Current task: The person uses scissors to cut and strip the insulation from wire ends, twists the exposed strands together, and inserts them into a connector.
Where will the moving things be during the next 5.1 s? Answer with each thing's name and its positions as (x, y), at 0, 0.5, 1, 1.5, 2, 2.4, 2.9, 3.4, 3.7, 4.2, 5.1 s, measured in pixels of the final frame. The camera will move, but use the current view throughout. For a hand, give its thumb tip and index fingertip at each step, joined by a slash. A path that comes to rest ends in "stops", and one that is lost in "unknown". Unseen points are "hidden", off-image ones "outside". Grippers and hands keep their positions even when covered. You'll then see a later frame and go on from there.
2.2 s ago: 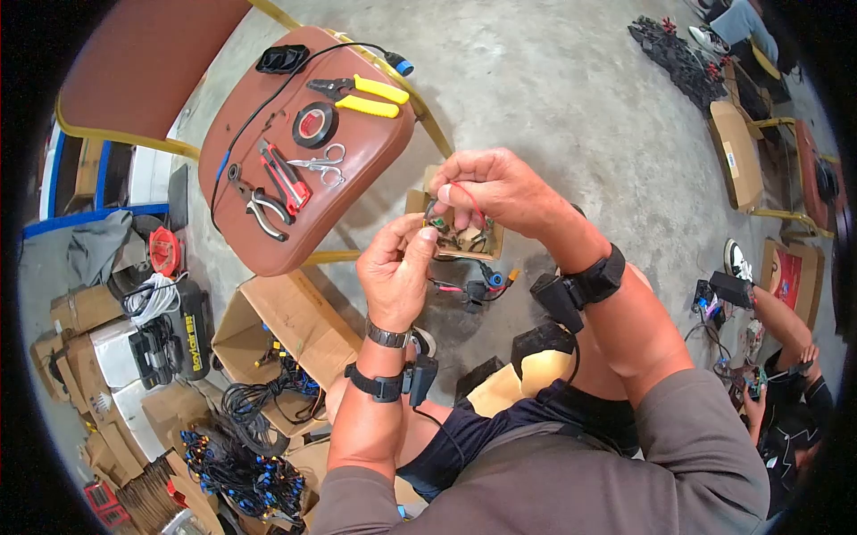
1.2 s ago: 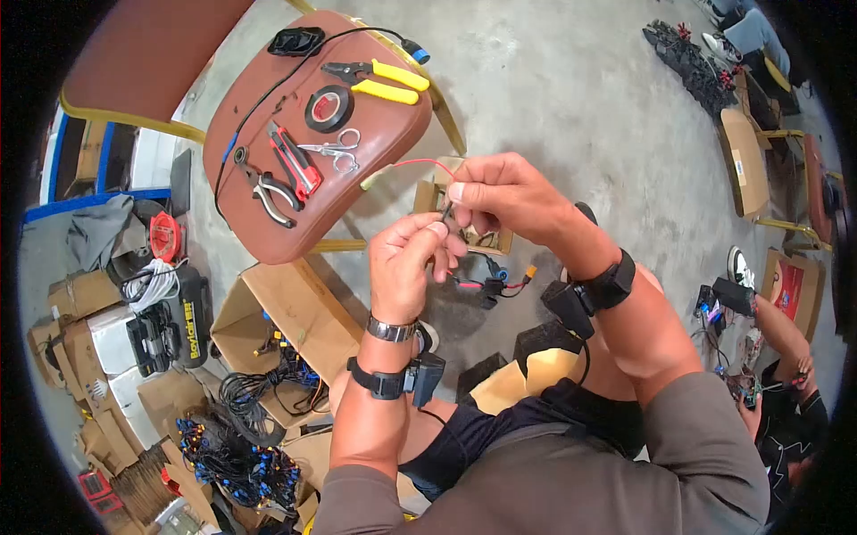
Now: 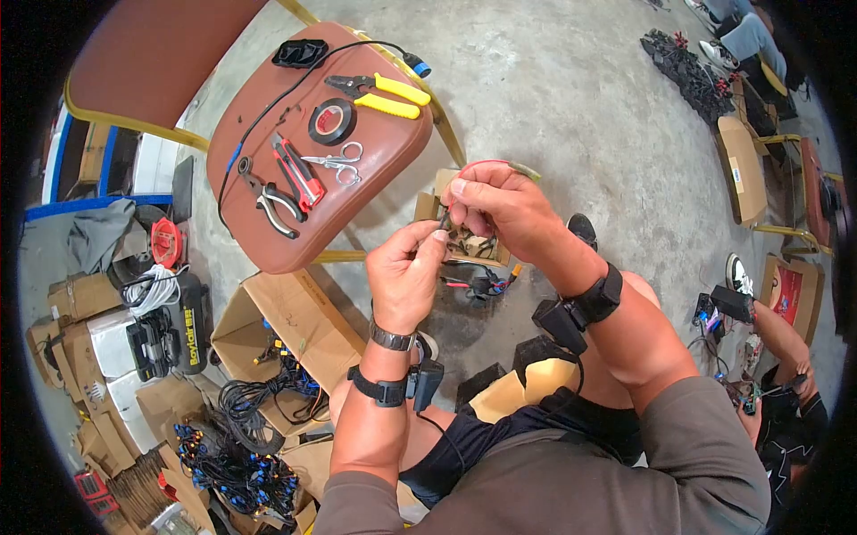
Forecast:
wire harness with fuse holder and connectors: (458, 278) (462, 276) (465, 276) (439, 255) (427, 247) (462, 238) (466, 242) (434, 214) (423, 218) (429, 208) (435, 191)
left hand: (439, 235)/(442, 227) (446, 239)/(451, 226) (427, 230)/(431, 221) (361, 220)/(363, 209) (352, 220)/(352, 209) (428, 229)/(435, 217) (447, 238)/(450, 225) (406, 219)/(413, 212) (393, 220)/(402, 209) (407, 214)/(410, 200) (425, 215)/(426, 205)
right hand: (457, 185)/(449, 200) (482, 157)/(476, 168) (486, 151)/(476, 163) (466, 195)/(462, 185) (478, 201)/(455, 166) (482, 174)/(467, 156) (478, 177)/(466, 147) (458, 198)/(451, 166) (450, 206)/(439, 186) (431, 222)/(437, 230) (446, 200)/(441, 205)

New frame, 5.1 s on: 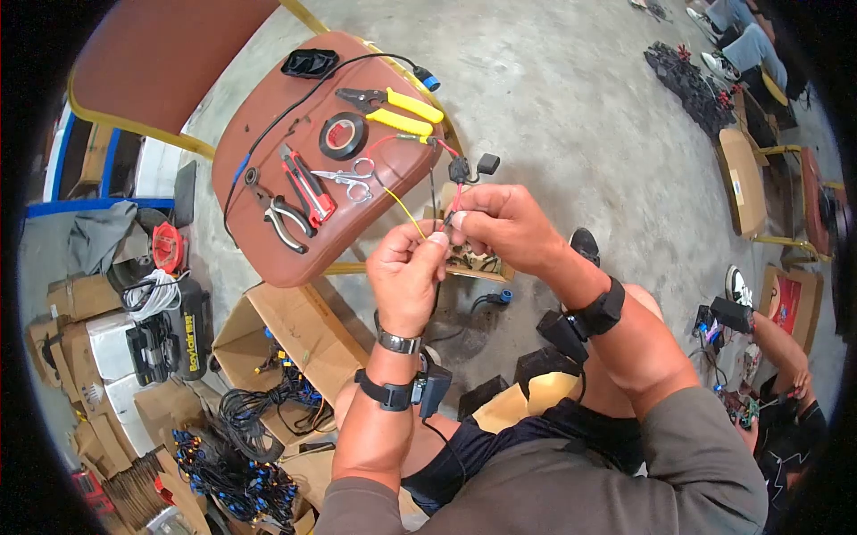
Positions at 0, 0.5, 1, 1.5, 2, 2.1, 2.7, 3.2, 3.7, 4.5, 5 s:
wire harness with fuse holder and connectors: (450, 211) (409, 232) (307, 271) (296, 274) (299, 271) (300, 271) (304, 279) (308, 278) (329, 276) (366, 272) (410, 276)
left hand: (439, 236)/(440, 225) (402, 252)/(389, 245) (305, 289)/(291, 273) (290, 291)/(277, 268) (301, 289)/(284, 267) (302, 288)/(287, 266) (298, 295)/(287, 271) (308, 296)/(294, 270) (324, 293)/(309, 264) (361, 294)/(343, 257) (400, 295)/(396, 277)
right hand: (461, 221)/(455, 226) (423, 243)/(422, 244) (395, 257)/(400, 257) (391, 271)/(395, 270) (393, 275)/(398, 273) (393, 276)/(397, 274) (391, 277)/(395, 276) (388, 274)/(391, 271) (386, 273)/(388, 274) (393, 260)/(381, 230) (416, 247)/(412, 240)

